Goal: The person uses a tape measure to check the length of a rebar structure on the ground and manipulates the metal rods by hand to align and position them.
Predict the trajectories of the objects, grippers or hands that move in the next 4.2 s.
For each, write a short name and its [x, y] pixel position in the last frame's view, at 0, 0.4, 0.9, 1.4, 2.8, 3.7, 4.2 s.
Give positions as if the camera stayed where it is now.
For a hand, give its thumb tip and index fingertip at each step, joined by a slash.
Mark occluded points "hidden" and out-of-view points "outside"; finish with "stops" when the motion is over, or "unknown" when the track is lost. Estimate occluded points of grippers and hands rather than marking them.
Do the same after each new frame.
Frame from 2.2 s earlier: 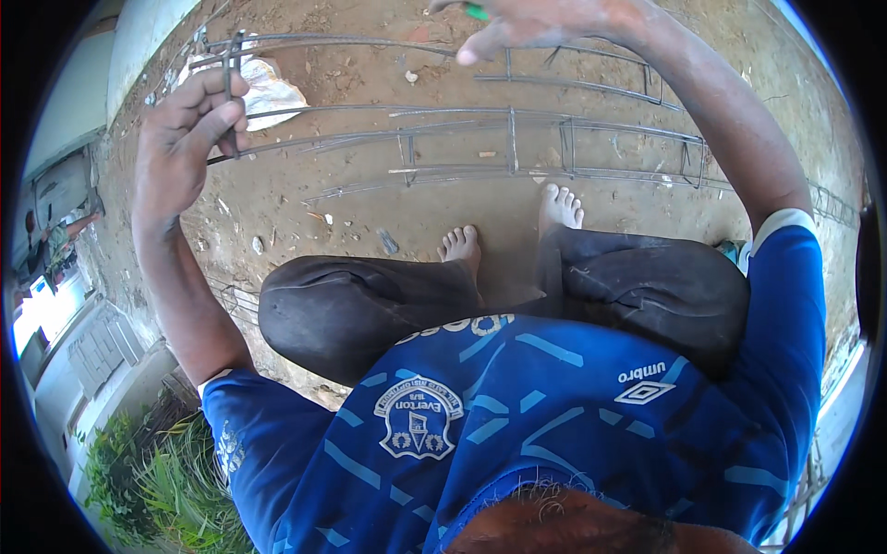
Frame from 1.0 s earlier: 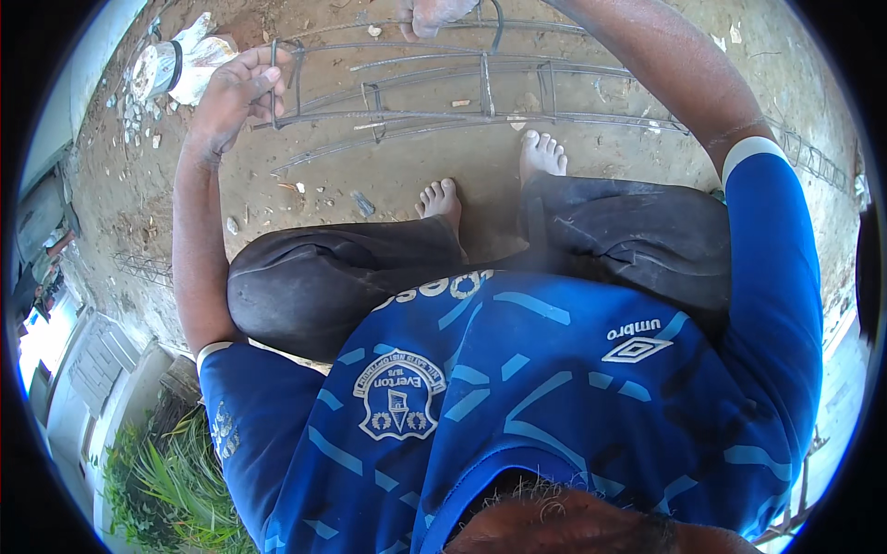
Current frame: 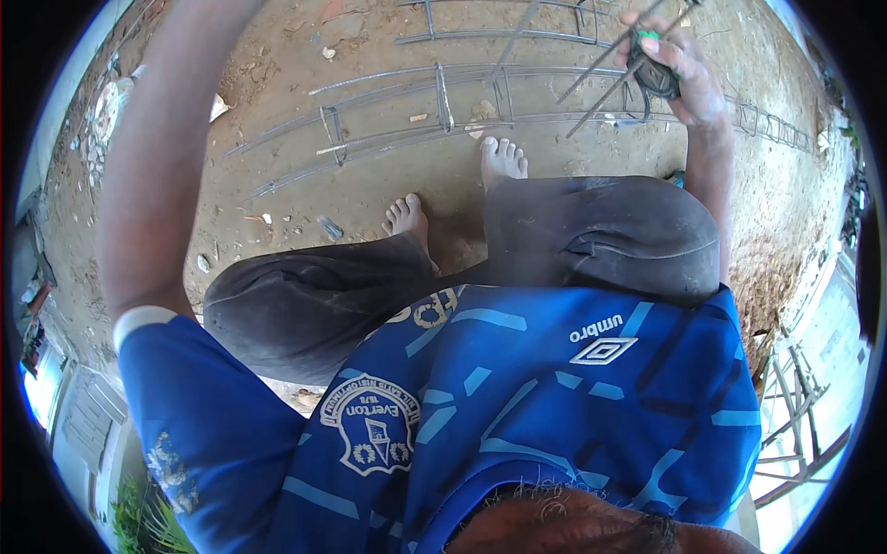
green and black tape measure: [653, 65] [624, 133] [605, 132] [563, 133] [560, 139] [550, 133] [556, 140]
short rebar cage: [589, 35] [532, 84] [525, 80] [513, 85] stops
left hand: outside [394, 85]/[389, 78] [374, 77]/[373, 81] [394, 87]/[392, 96] [391, 81]/[385, 76] [407, 94]/[425, 58] [417, 77]/[436, 45]
right hand: [643, 46]/[619, 29] [641, 108]/[624, 101] [623, 110]/[607, 101] [574, 109]/[560, 98] [565, 117]/[551, 105] [557, 116]/[543, 100] [569, 114]/[547, 105]

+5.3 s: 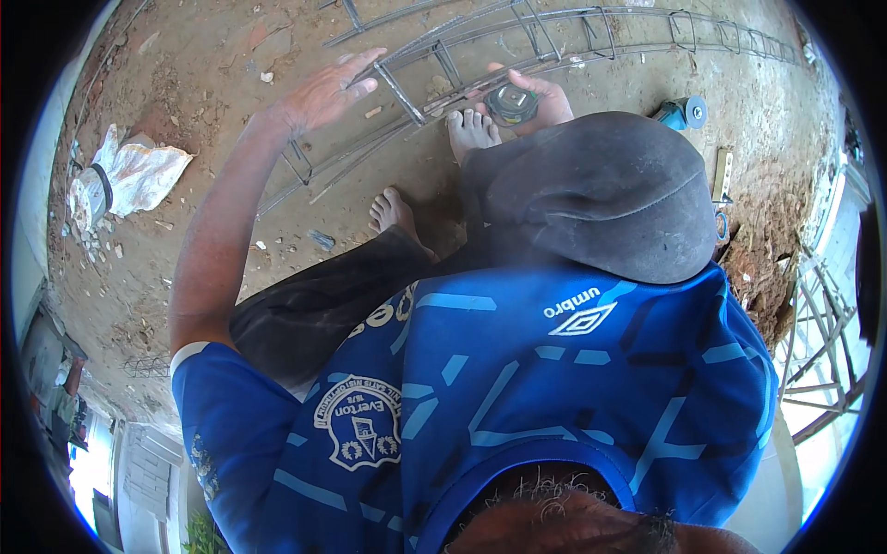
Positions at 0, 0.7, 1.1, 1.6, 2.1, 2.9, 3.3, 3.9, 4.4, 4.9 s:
green and black tape measure: [511, 102] [502, 97] [503, 104] [504, 99] [499, 100] [595, 91] [534, 35] [536, 45] [533, 47] [524, 48]
left hand: [375, 83]/[381, 51] [363, 74]/[381, 45] [369, 66]/[386, 41] [380, 54]/[392, 39] [414, 52]/[390, 30] [411, 59]/[401, 31] [415, 55]/[393, 47] [416, 71]/[391, 59] [423, 77]/[394, 58] [412, 69]/[390, 53]
right hand: [512, 73]/[489, 71] [504, 72]/[483, 66] [502, 79]/[478, 75] [498, 73]/[483, 73] [495, 81]/[482, 74] [581, 92]/[560, 82] [510, 32]/[521, 29] [511, 46]/[518, 47] [512, 50]/[524, 44] [506, 55]/[516, 53]

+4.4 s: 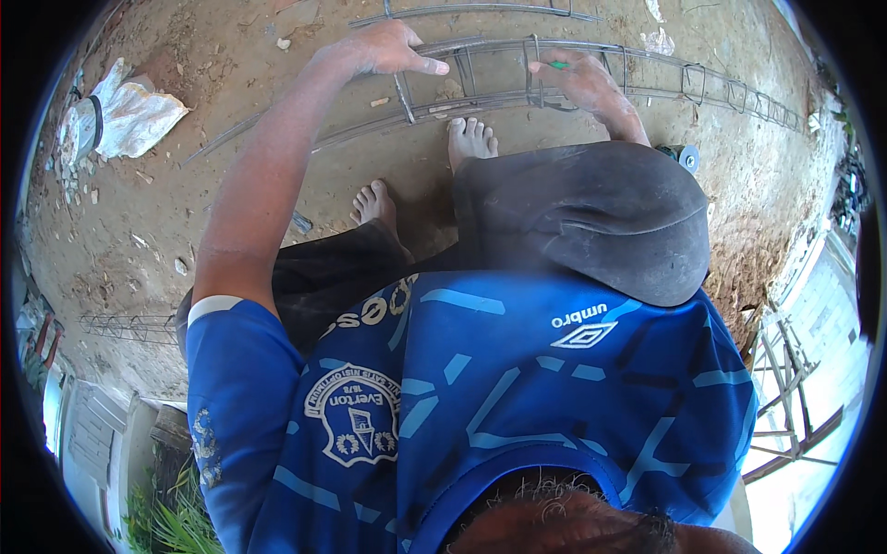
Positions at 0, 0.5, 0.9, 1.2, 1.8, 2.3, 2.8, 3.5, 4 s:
green and black tape measure: [557, 69] [549, 69] [559, 90] [597, 14] [630, 11] [634, 16] [654, 103] [584, 145] [584, 145]
short rebar cage: [457, 76] [455, 72] [442, 68] outside outside outside outside outside outside
left hand: [442, 74]/[415, 50] [433, 65]/[412, 45] [390, 42]/[394, 41] outside outside outside outside outside outside
right hand: [534, 67]/[545, 64] [526, 71]/[535, 71] [534, 67]/[544, 83] outside/[569, 4] outside/[612, 5] outside/[618, 6] [641, 77]/[639, 83] [634, 37]/[635, 35] outside

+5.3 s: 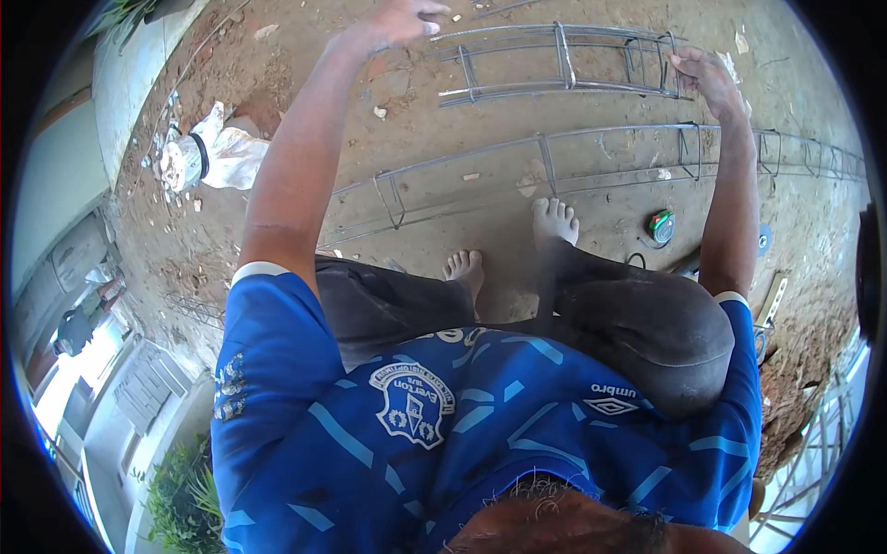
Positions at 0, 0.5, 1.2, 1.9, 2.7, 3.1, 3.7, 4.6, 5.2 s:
left hand: [428, 31]/[434, 12] [451, 42]/[469, 35] [437, 21]/[445, 15] [469, 55]/[474, 32] [480, 53]/[484, 28] [489, 59]/[493, 27] [494, 57]/[493, 28] unknown
right hand: [672, 54]/[668, 56] [671, 56]/[667, 59] [680, 67]/[684, 73] [678, 59]/[677, 63] [671, 53]/[667, 66] [686, 51]/[675, 62] [665, 46]/[666, 62] [665, 48]/[669, 53] [663, 47]/[667, 52]

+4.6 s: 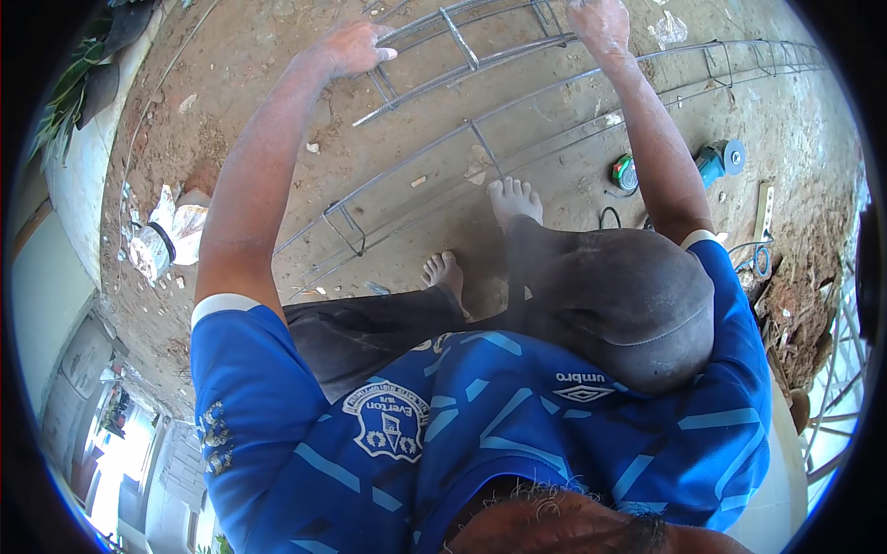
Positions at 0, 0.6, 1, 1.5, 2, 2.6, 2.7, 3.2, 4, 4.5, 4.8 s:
short rebar cage: [463, 44] [456, 45] [464, 40] [462, 39] [442, 51] [456, 46] [455, 45] [449, 43] [445, 47] [454, 41] [457, 41]

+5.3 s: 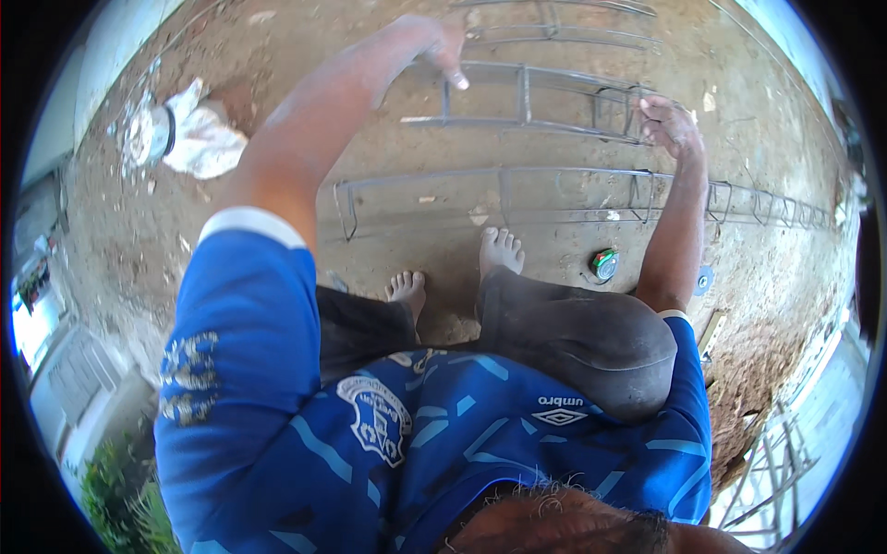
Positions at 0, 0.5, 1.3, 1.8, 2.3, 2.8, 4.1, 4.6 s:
short rebar cage: [528, 97] [529, 99] [530, 98] [446, 11] [319, 13] [345, 37] [351, 41] [351, 41]
short rebar cage: [552, 22] [552, 22] [552, 22] [552, 22] [541, 14] [545, 16] [524, 104] [517, 100]
left hand: [457, 87]/[442, 65] [519, 98]/[517, 54] [525, 83]/[513, 66] [359, 1]/outside [278, 42]/[271, 40] [322, 53]/[296, 45] [409, 125]/[413, 57] [409, 124]/[414, 59]
right hand: [641, 100]/[635, 102] [631, 100]/[629, 107] [631, 104]/[631, 120] [572, 2]/[575, 7] [562, 16]/[566, 5] [587, 25]/[587, 1] [530, 107]/[537, 67] [536, 109]/[540, 74]

